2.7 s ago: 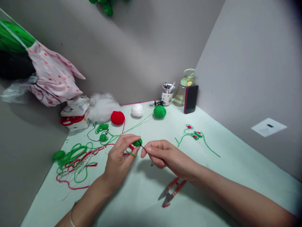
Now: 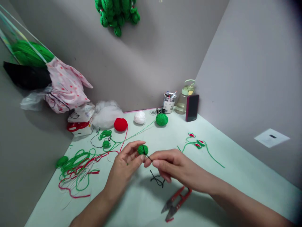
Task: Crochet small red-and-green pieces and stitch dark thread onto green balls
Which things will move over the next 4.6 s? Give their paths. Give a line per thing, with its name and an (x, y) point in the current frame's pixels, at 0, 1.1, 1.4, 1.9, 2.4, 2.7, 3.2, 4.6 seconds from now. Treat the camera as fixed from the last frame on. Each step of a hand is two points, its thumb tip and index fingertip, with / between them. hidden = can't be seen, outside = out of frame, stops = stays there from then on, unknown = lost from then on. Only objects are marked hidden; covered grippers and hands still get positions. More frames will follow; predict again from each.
small green crocheted ball: (143, 150) (146, 158) (147, 157) (140, 149) (143, 153) (145, 155) (144, 152) (145, 156)
black thread: (156, 178) (153, 176) (153, 176) (153, 176) (153, 176) (157, 181) (159, 171) (155, 167)
left hand: (145, 155)/(145, 145) (149, 161)/(146, 156) (148, 162)/(148, 157) (142, 151)/(139, 144) (144, 158)/(147, 152) (146, 159)/(148, 153) (144, 150)/(143, 151) (148, 158)/(145, 153)
right hand: (153, 163)/(147, 172) (156, 157)/(154, 161) (156, 165)/(156, 164) (151, 152)/(152, 151) (146, 158)/(147, 168) (149, 166)/(151, 179) (155, 156)/(155, 163) (152, 155)/(151, 159)

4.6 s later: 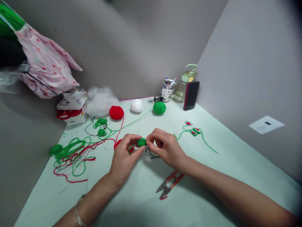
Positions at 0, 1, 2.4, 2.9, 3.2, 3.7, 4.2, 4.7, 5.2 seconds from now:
small green crocheted ball: (142, 143) (135, 138) (145, 154) (146, 151) (143, 151) (143, 152) (146, 145) (149, 142) (144, 141)
black thread: (151, 153) (147, 152) (154, 160) (154, 156) (153, 154) (157, 151) (155, 154) (157, 156) (152, 152)
silver sewing needle: hidden hidden hidden hidden hidden (165, 143) (166, 149) (168, 157) (166, 146)
left hand: (145, 145)/(142, 140) (138, 139)/(139, 135) (143, 143)/(141, 148) (146, 144)/(145, 147) (146, 144)/(144, 149) (145, 145)/(143, 151) (147, 146)/(144, 146) (149, 151)/(146, 139) (144, 145)/(143, 139)
right hand: (148, 142)/(148, 146) (143, 144)/(146, 143) (145, 149)/(148, 158) (147, 143)/(148, 149) (148, 140)/(147, 143) (157, 129)/(158, 134) (153, 136)/(156, 143) (151, 136)/(154, 145) (154, 127)/(152, 129)

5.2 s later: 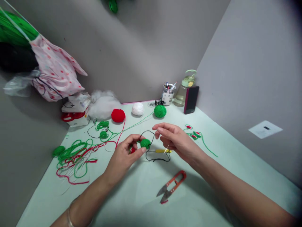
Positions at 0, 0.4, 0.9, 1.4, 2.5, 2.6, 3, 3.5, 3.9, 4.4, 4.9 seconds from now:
small green crocheted ball: (145, 144) (132, 137) (137, 140) (146, 148) (143, 142) (142, 143) (145, 147) (142, 142) stops
black thread: (153, 154) (145, 143) (149, 185) (155, 170) (155, 168) (155, 170) (160, 173) (154, 149) (151, 146) (157, 148) (151, 148)
silver sewing needle: (167, 149) (172, 156) (181, 170) hidden hidden hidden hidden hidden (149, 144) stops
left hand: (146, 147)/(145, 141) (133, 140)/(132, 134) (138, 143)/(137, 136) (146, 152)/(146, 147) (143, 148)/(146, 137) (142, 149)/(146, 138) (146, 153)/(148, 142) (144, 146)/(144, 138) (143, 146)/(141, 137) stops
right hand: (155, 130)/(153, 132) (147, 146)/(146, 154) (159, 160)/(156, 169) (155, 148)/(154, 152) (145, 153)/(148, 160) (145, 155)/(147, 162) (151, 154)/(152, 161) (163, 144)/(160, 149) (156, 142)/(150, 144) (158, 144)/(152, 147) (156, 148)/(152, 153)

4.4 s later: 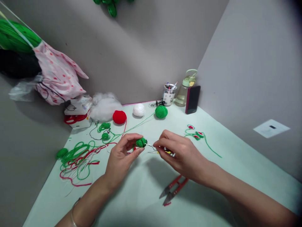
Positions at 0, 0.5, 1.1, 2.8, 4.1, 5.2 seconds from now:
small green crocheted ball: (141, 143) (142, 144) (143, 145) (140, 145) (147, 152) (146, 149)
black thread: (158, 150) (152, 150) (161, 158) hidden (158, 149) (151, 166)
silver sewing needle: (150, 146) (149, 146) (148, 148) hidden (156, 144) (156, 149)
left hand: (143, 147)/(142, 139) (145, 149)/(142, 141) (146, 149)/(143, 142) (139, 149)/(141, 140) (148, 156)/(150, 150) (149, 155)/(148, 146)
right hand: (159, 146)/(154, 149) (158, 149)/(153, 155) (148, 149)/(151, 149) unknown

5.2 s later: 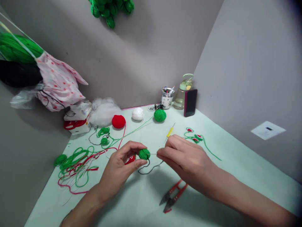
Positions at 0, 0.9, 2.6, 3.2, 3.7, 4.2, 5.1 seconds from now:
small green crocheted ball: (144, 154) (144, 157) (143, 155) (141, 156) (135, 155) (150, 165) (139, 149)
black thread: (150, 172) (150, 171) (150, 172) (150, 157) (147, 164) (144, 173) (146, 171)
silver sewing needle: (154, 154) (152, 157) (148, 153) hidden hidden hidden (150, 161)
left hand: (147, 160)/(146, 151) (150, 164)/(142, 154) (147, 159)/(144, 155) (140, 157)/(143, 156) (141, 156)/(133, 150) (151, 175)/(152, 155) (138, 154)/(134, 143)
right hand: (168, 152)/(163, 161) (155, 156)/(158, 164) (149, 155)/(149, 156) (175, 162)/(166, 160) unknown

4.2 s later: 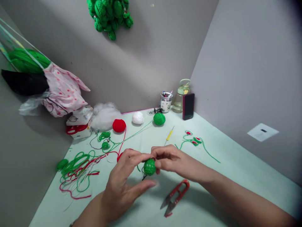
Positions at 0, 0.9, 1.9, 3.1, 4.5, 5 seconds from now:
small green crocheted ball: (150, 167) (139, 152) (140, 152) (138, 152) (143, 157) (146, 163)
silver sewing needle: hidden (149, 164) (148, 157) (145, 155) (148, 157) hidden
left hand: (151, 177)/(152, 157) (139, 157)/(134, 147) (141, 155)/(136, 149) (138, 151)/(136, 147) (146, 160)/(149, 152) (146, 165)/(152, 160)
right hand: (152, 166)/(155, 169) (154, 175)/(150, 180) (154, 159)/(151, 164) (149, 158)/(143, 158) (148, 157)/(150, 163) unknown

